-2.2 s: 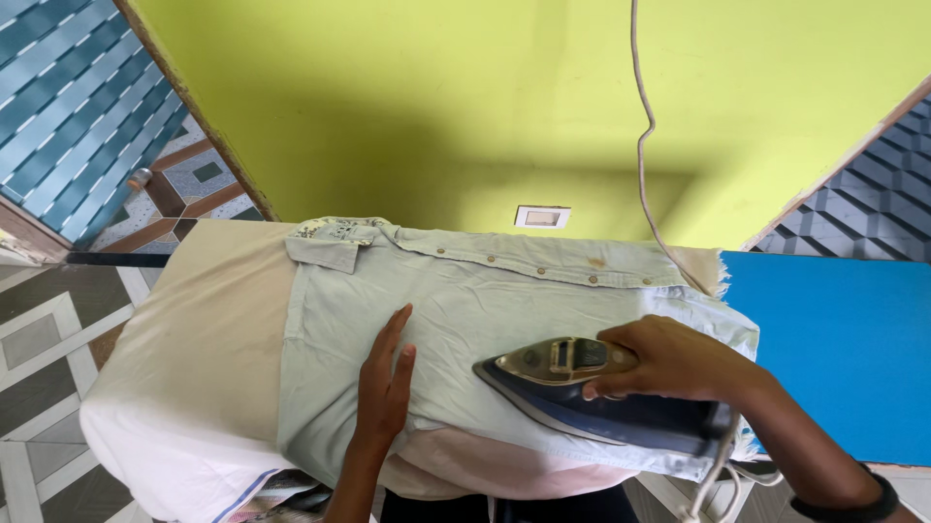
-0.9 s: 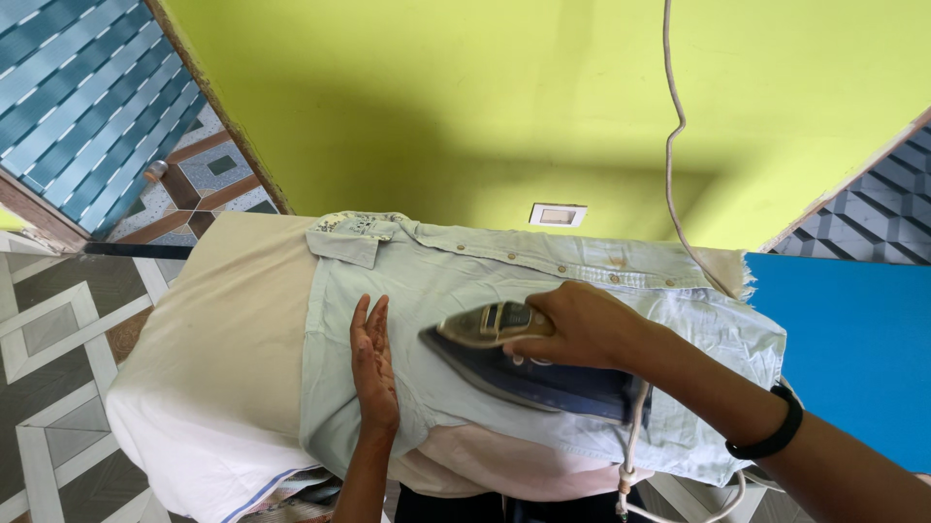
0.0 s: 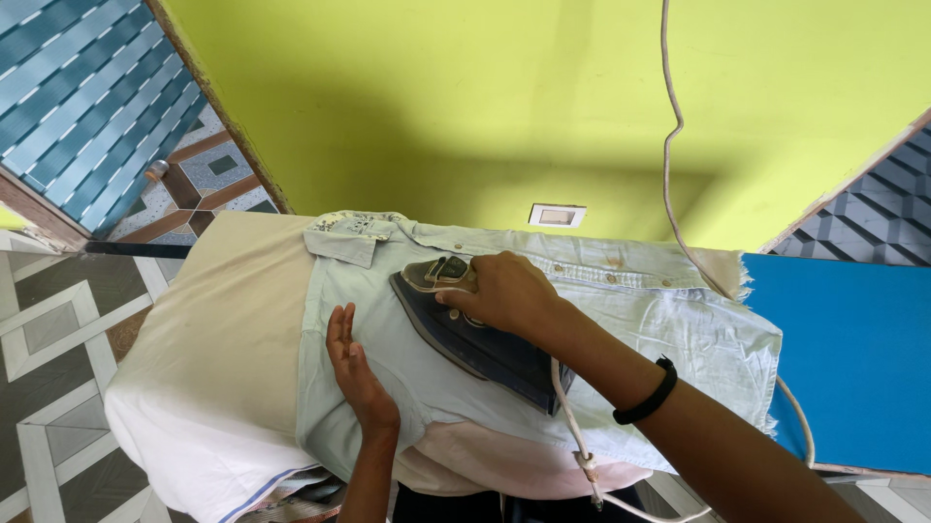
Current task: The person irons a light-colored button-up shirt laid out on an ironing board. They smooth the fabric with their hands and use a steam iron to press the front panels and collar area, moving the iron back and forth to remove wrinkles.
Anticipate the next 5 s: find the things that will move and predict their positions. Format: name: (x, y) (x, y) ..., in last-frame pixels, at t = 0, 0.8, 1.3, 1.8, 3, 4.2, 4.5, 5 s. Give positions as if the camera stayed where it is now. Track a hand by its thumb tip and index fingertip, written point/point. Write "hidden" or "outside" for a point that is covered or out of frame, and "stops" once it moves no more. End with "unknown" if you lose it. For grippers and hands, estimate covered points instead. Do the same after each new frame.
dark blue steam iron: (477, 331) (434, 336) (418, 329) (417, 332) (490, 358) (552, 352) (592, 383) (619, 392)
left hand: (355, 343)/(337, 309) (347, 355)/(299, 332) (350, 353)/(300, 329) (351, 355)/(303, 329) (376, 336)/(353, 305) (454, 330)/(422, 291) (481, 336)/(450, 294) (501, 342)/(472, 294)
right hand: (440, 304)/(484, 298) (407, 327)/(441, 301) (392, 321)/(425, 292) (389, 318)/(423, 293) (455, 328)/(494, 324) (522, 313)/(563, 320) (567, 344)/(611, 353) (595, 358)/(641, 367)

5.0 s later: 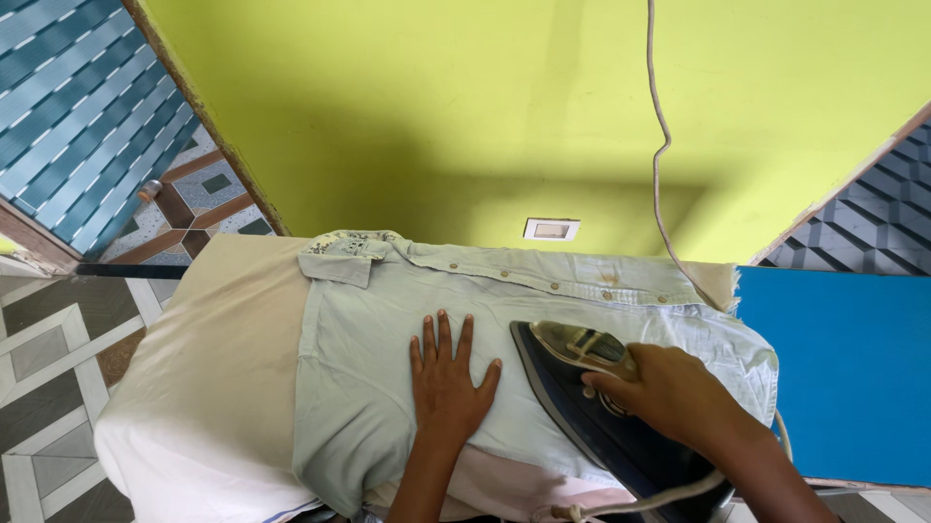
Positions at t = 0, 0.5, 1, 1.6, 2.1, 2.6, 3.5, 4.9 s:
dark blue steam iron: (615, 411) (617, 382) (657, 404) (689, 414) (728, 420) (755, 429) (783, 420) (508, 413)
left hand: (496, 362)/(466, 313) (511, 358)/(472, 317) (551, 379)/(507, 325) (553, 378)/(510, 323) (551, 378)/(509, 324) (551, 379)/(509, 321) (547, 378)/(507, 322) (351, 363)/(350, 337)
right hand: (590, 377)/(636, 385) (593, 340)/(637, 351) (634, 354)/(677, 371) (668, 366)/(707, 381) (714, 374)/(760, 397) (741, 379)/(789, 413) (771, 362)/(812, 410) (484, 406)/(524, 383)

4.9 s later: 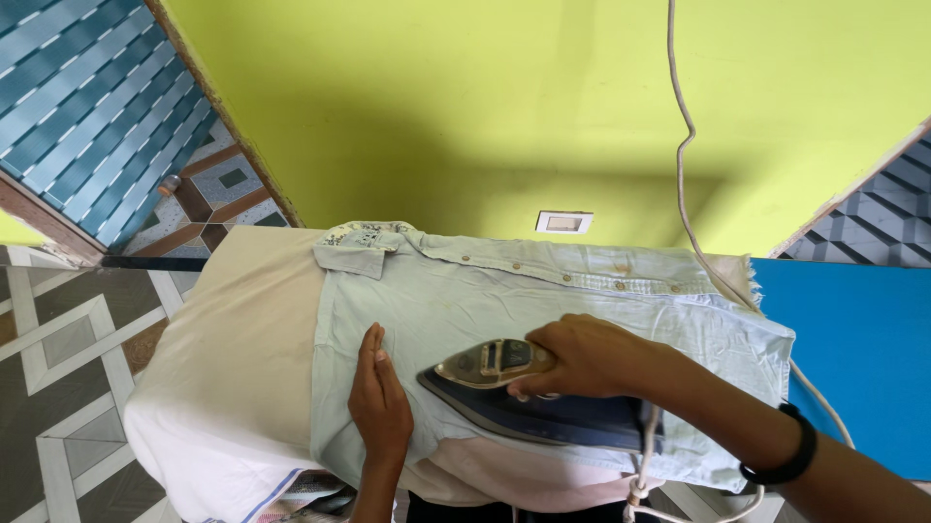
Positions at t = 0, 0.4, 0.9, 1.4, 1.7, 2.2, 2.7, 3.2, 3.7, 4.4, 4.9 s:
dark blue steam iron: (535, 401) (537, 397) (513, 405) (514, 365) (611, 372) (713, 399) (675, 383) (635, 387) (616, 391) (565, 369) (535, 374)
left hand: (377, 352)/(375, 327) (376, 355)/(370, 327) (384, 358)/(377, 330) (409, 347)/(389, 317) (418, 352)/(396, 321) (422, 352)/(398, 322) (423, 354)/(400, 323) (422, 355)/(399, 324) (416, 358)/(400, 327) (382, 359)/(389, 338) (379, 359)/(388, 337)
right hand: (511, 393)/(550, 372) (505, 384)/(541, 370) (483, 397)/(523, 376) (477, 334)/(522, 337) (583, 329)/(626, 339) (689, 357)/(728, 377) (656, 363)/(680, 357) (612, 378)/(633, 361) (597, 385)/(618, 362) (539, 351)/(571, 343) (514, 366)/(547, 347)

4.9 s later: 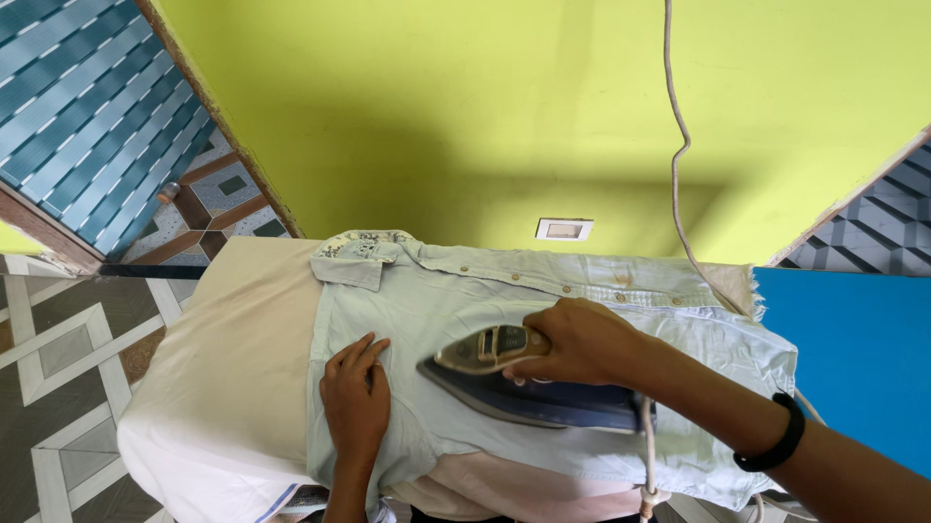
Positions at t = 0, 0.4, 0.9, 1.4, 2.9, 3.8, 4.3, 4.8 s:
dark blue steam iron: (532, 382) (518, 391) (491, 382) (467, 373) (411, 349) (536, 402) (641, 445) (581, 377)
left hand: (377, 366)/(386, 343) (370, 367)/(365, 333) (356, 377)/(350, 332) (343, 381)/(318, 335) (342, 388)/(302, 343) (402, 358)/(368, 329) (432, 357)/(394, 320) (472, 364)/(446, 322)
right hand: (511, 374)/(544, 355) (501, 385)/(531, 360) (466, 375)/(504, 349) (437, 362)/(480, 340) (373, 340)/(412, 311) (502, 373)/(548, 369) (610, 422)/(656, 419) (545, 334)/(584, 341)

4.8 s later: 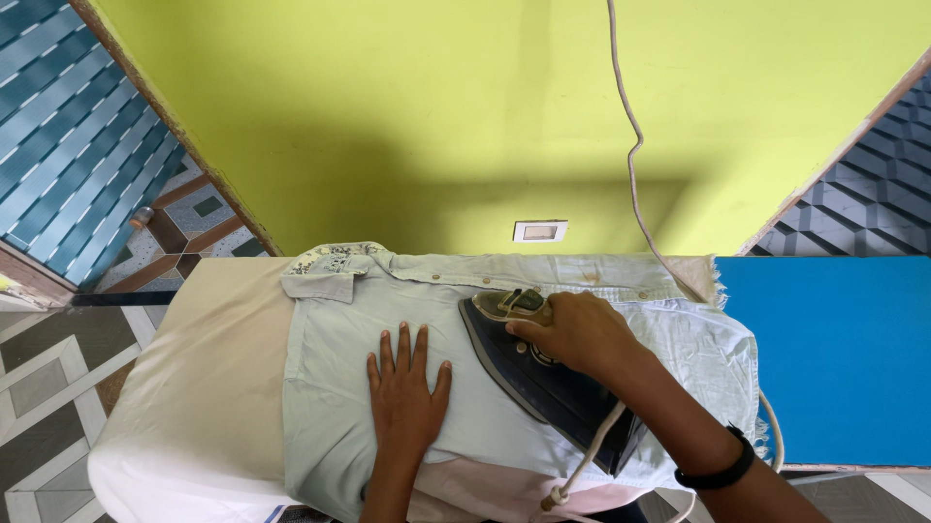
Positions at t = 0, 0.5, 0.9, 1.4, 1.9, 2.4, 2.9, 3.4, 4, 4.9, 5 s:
dark blue steam iron: (548, 369) (613, 413) (633, 402) (660, 423) (621, 414) (590, 406) (555, 404) (519, 390) (488, 373) (451, 354) (446, 361)
left hand: (446, 364)/(420, 325) (445, 364)/(419, 326) (446, 363)/(420, 326) (446, 362)/(419, 326) (403, 357)/(386, 325) (371, 358)/(359, 331) (354, 363)/(346, 331) (341, 368)/(339, 333) (330, 370)/(334, 335) (289, 361)/(284, 339) (289, 365)/(284, 340)
right hand: (511, 330)/(551, 335) (588, 377)/(635, 388) (602, 351)/(649, 366) (632, 390)/(678, 401) (595, 400)/(636, 385) (569, 403)/(588, 376) (534, 402)/(557, 370) (499, 387)/(530, 357) (463, 366)/(492, 336) (415, 345)/(451, 317) (416, 353)/(445, 325)

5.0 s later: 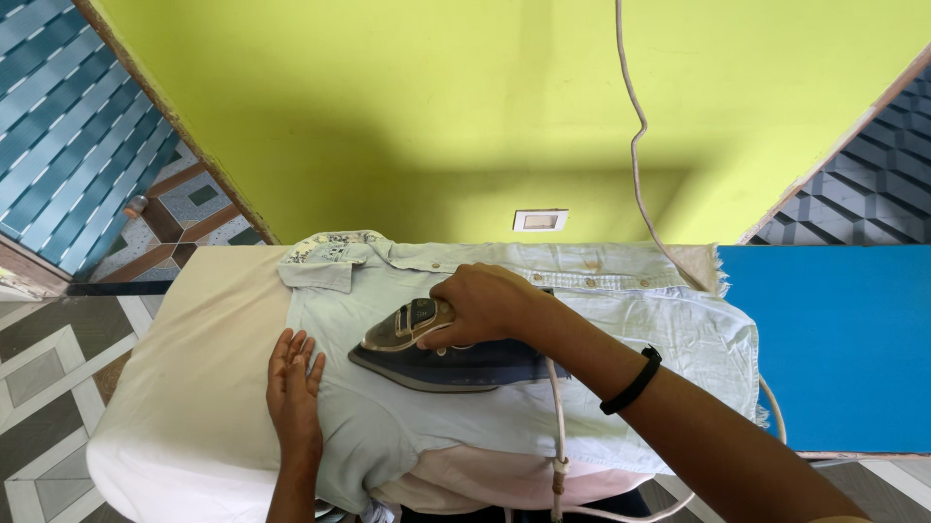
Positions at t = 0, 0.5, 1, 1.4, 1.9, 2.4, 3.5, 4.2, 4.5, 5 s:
dark blue steam iron: (454, 353) (419, 341) (402, 340) (411, 349) (519, 388) (567, 397) (613, 408) (535, 387) (474, 375) (447, 369)
left hand: (295, 356)/(288, 331) (302, 363)/(283, 336) (295, 369)/(268, 341) (302, 367)/(280, 337) (334, 367)/(315, 334) (383, 362)/(350, 329) (383, 359)/(351, 327) (371, 358)/(347, 329) (349, 351)/(337, 330) (331, 351)/(323, 329)
right hand: (424, 345)/(453, 316) (386, 337)/(418, 307) (365, 335)/(397, 304) (366, 338)/(403, 311) (486, 377)/(520, 355) (530, 370)/(572, 373) (585, 399)/(609, 377) (503, 382)/(537, 355) (436, 368)/(474, 339) (405, 362)/(443, 333)

